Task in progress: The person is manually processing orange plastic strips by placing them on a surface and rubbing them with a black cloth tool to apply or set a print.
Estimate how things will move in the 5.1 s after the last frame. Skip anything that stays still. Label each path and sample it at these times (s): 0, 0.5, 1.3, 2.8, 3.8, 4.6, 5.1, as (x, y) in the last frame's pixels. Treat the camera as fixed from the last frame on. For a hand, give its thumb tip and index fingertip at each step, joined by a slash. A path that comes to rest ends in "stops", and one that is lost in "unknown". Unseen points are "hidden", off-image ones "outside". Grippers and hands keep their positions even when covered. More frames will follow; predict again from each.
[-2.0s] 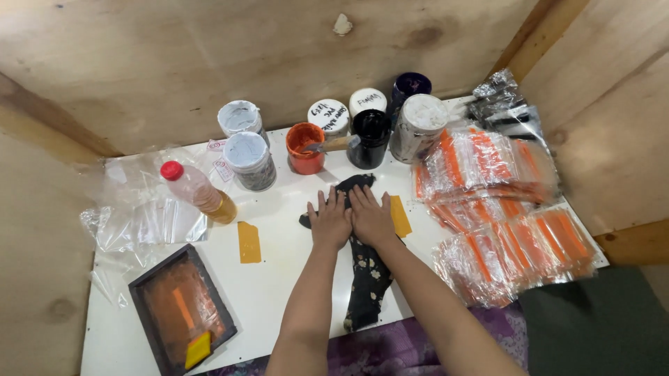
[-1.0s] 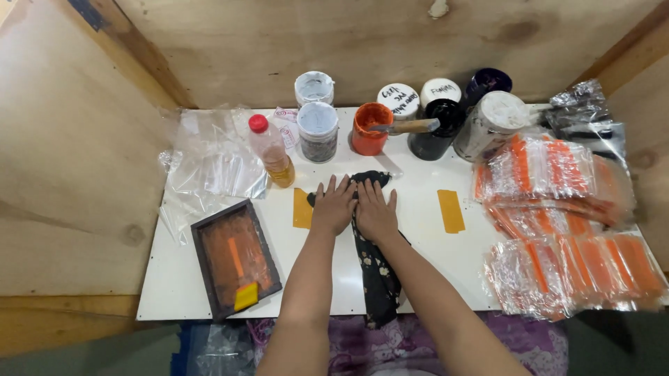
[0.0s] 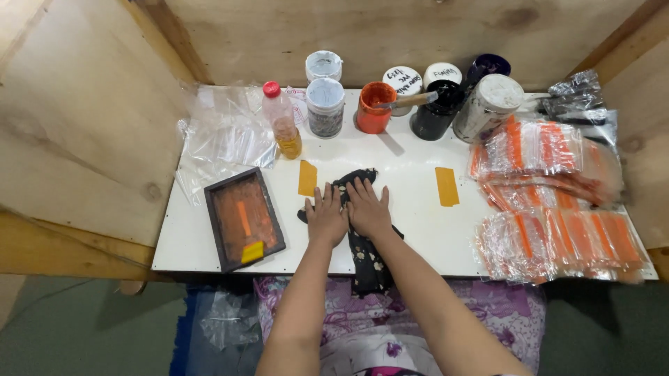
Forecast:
black floral cloth: (359, 236) (390, 243) (411, 222) (373, 191) (370, 155) (353, 165) (353, 201)
left hand: (345, 207)/(337, 189) (397, 248)/(381, 215) (392, 231)/(398, 215) (356, 199)/(343, 183) (358, 158)/(342, 143) (354, 185)/(334, 169) (349, 219)/(325, 202)
right hand: (350, 201)/(347, 185) (387, 212)/(387, 198) (426, 216)/(444, 207) (394, 194)/(413, 176) (384, 157)/(407, 143) (364, 174)/(379, 157) (366, 208)/(380, 189)

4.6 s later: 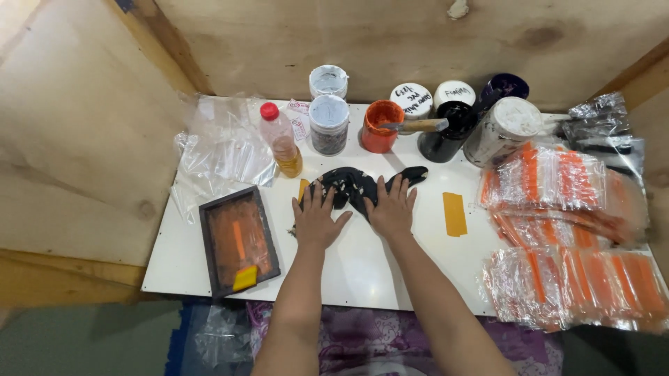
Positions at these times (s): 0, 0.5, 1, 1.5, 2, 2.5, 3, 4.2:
black floral cloth: (352, 188) (350, 227) (345, 234) (325, 207) (316, 185) (316, 185) (328, 214) (408, 244)
left hand: (352, 210)/(332, 190) (344, 248)/(320, 227) (331, 226)/(302, 217) (301, 202)/(283, 194) (295, 184)/(277, 177) (296, 192)/(279, 183) (314, 229)/(294, 216) (403, 276)/(401, 250)
right hand: (364, 198)/(381, 180) (364, 235)/(380, 214) (355, 254)/(363, 240) (339, 224)/(346, 204) (330, 200)/(339, 182) (330, 198)/(339, 181) (345, 225)/(354, 207) (419, 255)/(422, 255)

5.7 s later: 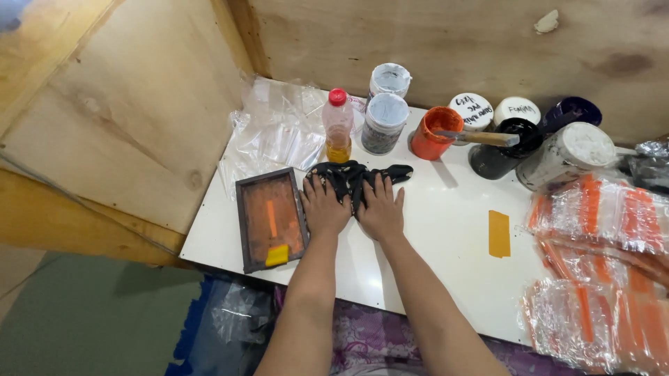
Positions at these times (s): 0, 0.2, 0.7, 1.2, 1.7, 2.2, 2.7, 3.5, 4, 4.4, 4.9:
black floral cloth: (352, 180) (353, 176) (356, 179) (391, 209) (341, 193) (332, 189) (339, 185) (336, 196) stops
clear plastic bag: hidden hidden hidden hidden hidden hidden hidden (417, 234) (422, 230) (431, 238) (437, 229)
left hand: (348, 197)/(327, 182) (347, 190)/(327, 176) (353, 197)/(336, 183) (398, 228)/(399, 219) (350, 205)/(331, 189) (315, 174)/(293, 167) (330, 163)/(307, 151) (392, 246)/(396, 243) (405, 245)/(405, 244) (409, 247)/(405, 249) (408, 244)/(397, 242)
right hand: (361, 201)/(364, 183) (359, 196)/(364, 176) (365, 195)/(369, 177) (402, 225)/(398, 213) (366, 224)/(374, 201) (315, 227)/(318, 203) (327, 207)/(323, 196) (433, 242)/(442, 234) (501, 245)/(504, 233) (453, 243)/(469, 231) (488, 217)/(486, 220)

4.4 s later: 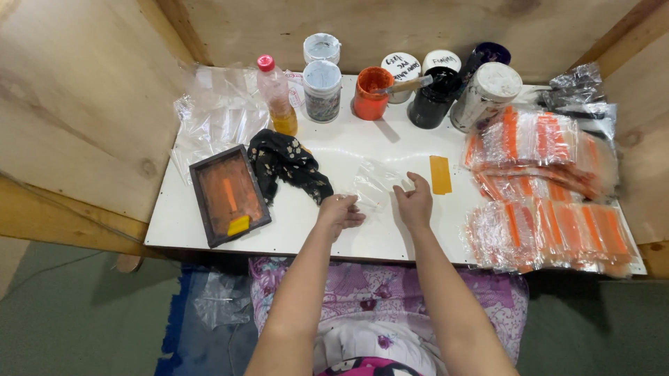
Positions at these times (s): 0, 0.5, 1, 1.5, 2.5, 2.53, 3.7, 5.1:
black floral cloth: (284, 164) (284, 164) (284, 164) (280, 161) (293, 169) (293, 168) (319, 179) (319, 178)
clear plastic bag: (376, 186) (380, 177) (383, 164) (381, 169) (372, 170) (373, 169) (379, 168) (372, 167)
left hand: (357, 197)/(355, 201) (353, 193)/(347, 196) (329, 156)/(329, 160) (314, 190)/(314, 186) (306, 195)/(308, 192) (306, 195)/(308, 192) (374, 197)/(373, 199) (369, 194)/(369, 181)
right hand: (396, 187)/(409, 174) (423, 159)/(422, 162) (439, 171)/(441, 174) (442, 171)/(440, 172) (390, 172)/(387, 178) (391, 171)/(387, 175) (397, 174)/(391, 181) (387, 179)/(387, 176)

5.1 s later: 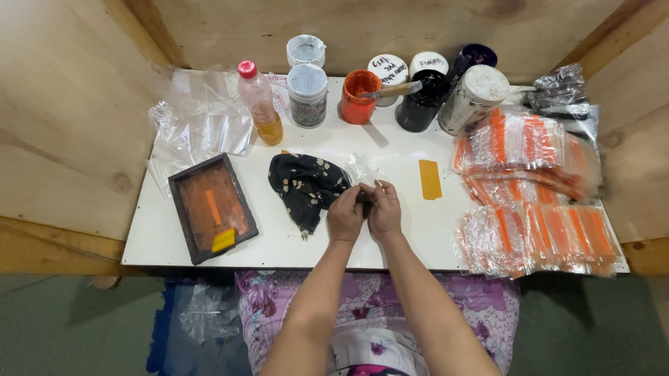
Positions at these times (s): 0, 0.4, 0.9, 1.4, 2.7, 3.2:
clear plastic bag: (362, 172) (362, 180) (366, 188) (368, 196) (362, 190) (360, 189)
left hand: (359, 199)/(359, 187) (352, 202)/(358, 197) (322, 216)/(332, 212) (328, 191)/(328, 176) (328, 195)/(332, 187) (333, 194)/(339, 187)
right hand: (378, 185)/(377, 182) (374, 186)/(374, 180) (387, 184)/(416, 180) (392, 187)/(397, 168) (354, 206)/(353, 196) (356, 202)/(352, 189)

